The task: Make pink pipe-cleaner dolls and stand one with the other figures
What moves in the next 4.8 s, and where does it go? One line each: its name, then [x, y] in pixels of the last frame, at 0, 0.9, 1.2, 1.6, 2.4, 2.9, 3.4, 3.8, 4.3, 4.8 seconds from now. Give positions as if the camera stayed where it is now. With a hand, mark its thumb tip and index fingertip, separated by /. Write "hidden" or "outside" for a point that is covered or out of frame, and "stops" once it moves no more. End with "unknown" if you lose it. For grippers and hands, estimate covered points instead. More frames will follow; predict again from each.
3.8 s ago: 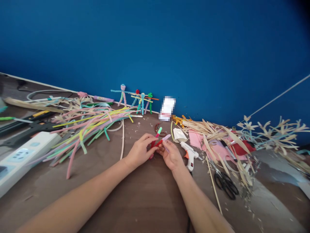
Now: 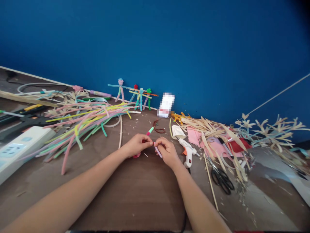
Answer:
pink and red pipe-cleaner doll: [148, 140] [148, 140] [148, 138] [150, 138] [147, 135] [146, 135] [147, 137] [147, 140] [156, 134] [156, 135]
left hand: [154, 143]/[152, 146] [154, 144]/[152, 147] [153, 147]/[152, 148] [151, 147]/[152, 147] [149, 144]/[150, 146] [150, 143]/[151, 144] [152, 145]/[153, 145] [151, 145]/[155, 135] [168, 199]/[171, 180] outside/[180, 214]
right hand: [158, 145]/[155, 147] [154, 146]/[157, 141] [161, 140]/[160, 138] [156, 143]/[155, 137] [156, 145]/[152, 146] [155, 146]/[153, 147] [154, 147]/[153, 145] [155, 145]/[155, 143] [162, 138]/[162, 139] [161, 139]/[161, 140]

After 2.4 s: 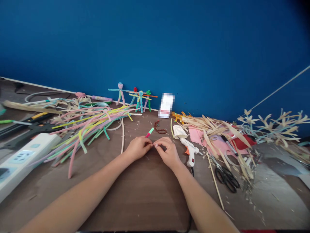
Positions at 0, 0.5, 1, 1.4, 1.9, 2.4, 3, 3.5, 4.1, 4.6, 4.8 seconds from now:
pink and red pipe-cleaner doll: [148, 137] [148, 136] [149, 138] [149, 141] [157, 134] [157, 136] [156, 140] [147, 144] [145, 145] stops
left hand: [151, 145]/[152, 147] [152, 144]/[153, 145] [153, 146]/[155, 146] [152, 146]/[157, 136] [171, 198]/[173, 180] outside/[185, 214] [158, 144]/[159, 143] [158, 144]/[156, 146] [154, 147]/[151, 150] [155, 152]/[153, 154] [155, 153]/[154, 155]
right hand: [157, 145]/[153, 146] [156, 147]/[154, 147] [156, 147]/[155, 146] [157, 146]/[156, 144] [163, 139]/[163, 139] [162, 140]/[163, 141] [160, 142]/[161, 141] [158, 145]/[160, 134] [156, 147]/[153, 145] [155, 150]/[156, 148] [156, 149]/[156, 151]

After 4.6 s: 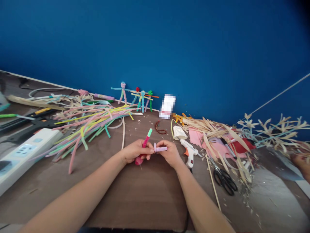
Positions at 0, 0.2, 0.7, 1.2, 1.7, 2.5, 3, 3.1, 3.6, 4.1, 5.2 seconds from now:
pink and red pipe-cleaner doll: [145, 146] [146, 146] [146, 145] [144, 145] [145, 147] [141, 140] [142, 141] [142, 141] [145, 142] [145, 144] [148, 148]
left hand: [155, 152]/[153, 153] [155, 153]/[153, 155] [155, 150]/[151, 154] [154, 149]/[151, 151] [154, 145]/[152, 151] [151, 143]/[147, 142] [152, 145]/[148, 143] [152, 145]/[148, 143] [156, 146]/[152, 146] [156, 146]/[154, 148] [156, 155]/[154, 158]
right hand: [155, 150]/[156, 148] [156, 148]/[156, 151] [155, 150]/[153, 148] [156, 149]/[153, 148] [155, 149]/[153, 148] [146, 178]/[148, 172] outside/[121, 201] [129, 217]/[129, 194] [150, 152]/[153, 144] [154, 150]/[155, 144] [161, 148]/[156, 153]

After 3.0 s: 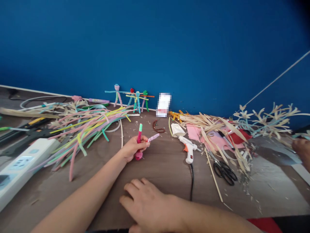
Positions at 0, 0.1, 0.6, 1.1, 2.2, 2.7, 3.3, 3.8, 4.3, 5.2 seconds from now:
pink and red pipe-cleaner doll: [140, 142] [140, 142] [143, 143] [144, 144] [147, 148] [146, 146] [145, 147] [145, 147] [147, 147] [152, 150]
left hand: [151, 145]/[147, 143] [151, 145]/[147, 143] [154, 146]/[151, 146] [154, 145]/[153, 147] [156, 154]/[154, 157] [155, 152]/[154, 155] [155, 154]/[154, 155] [156, 155]/[153, 155] [156, 154]/[152, 155] [152, 152]/[152, 154]
right hand: outside/[124, 202] [133, 217]/[132, 195] [149, 152]/[152, 143] [153, 150]/[153, 144] [159, 147]/[155, 153] [156, 152]/[155, 149] [157, 151]/[153, 155] [156, 152]/[153, 154] [156, 151]/[155, 153] [159, 150]/[158, 153]

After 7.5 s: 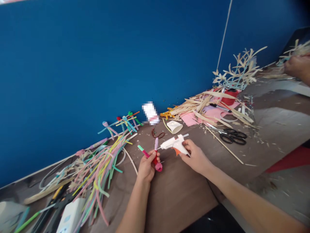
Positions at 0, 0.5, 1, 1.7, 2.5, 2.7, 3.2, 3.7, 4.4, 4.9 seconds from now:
pink and red pipe-cleaner doll: [152, 157] [153, 157] [152, 158] [152, 159] [153, 159] [153, 157] [154, 159] [154, 160] [157, 151] [156, 148]
white hot glue gun: [176, 144] [177, 144] [193, 130] [187, 134] stops
left hand: [157, 152]/[157, 152] [158, 153]/[157, 152] [156, 151]/[156, 152] [159, 152]/[160, 154] [162, 155]/[163, 159] [162, 155]/[162, 160] [161, 155]/[160, 154] [160, 154]/[161, 157] [158, 153]/[148, 144] [157, 152]/[159, 152]
right hand: [181, 153]/[181, 147] [182, 154]/[182, 148] [191, 134]/[194, 132] [157, 149]/[156, 149] [161, 152]/[162, 153] [160, 153]/[161, 154] [159, 151]/[160, 150] [160, 153]/[161, 153] [160, 143]/[163, 142] [160, 141]/[163, 140]

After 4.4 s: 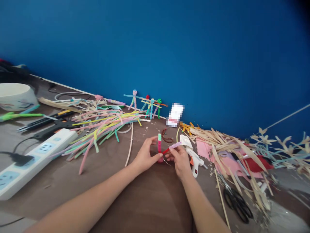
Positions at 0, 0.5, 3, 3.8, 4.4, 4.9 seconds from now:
pink and red pipe-cleaner doll: [161, 151] [163, 148] [158, 168] [157, 144] [165, 148] [159, 152]
pink pipe cleaner: hidden hidden [149, 116] [167, 136] [168, 136] [166, 134]
left hand: [162, 154]/[159, 139] [163, 154]/[163, 154] [157, 169]/[158, 171] [160, 149]/[162, 146] [159, 146]/[154, 137] [163, 151]/[162, 146]
right hand: [169, 148]/[170, 148] [171, 146]/[172, 147] [181, 119]/[179, 115] [165, 148]/[167, 147] [172, 145]/[170, 145] [165, 150]/[163, 149]

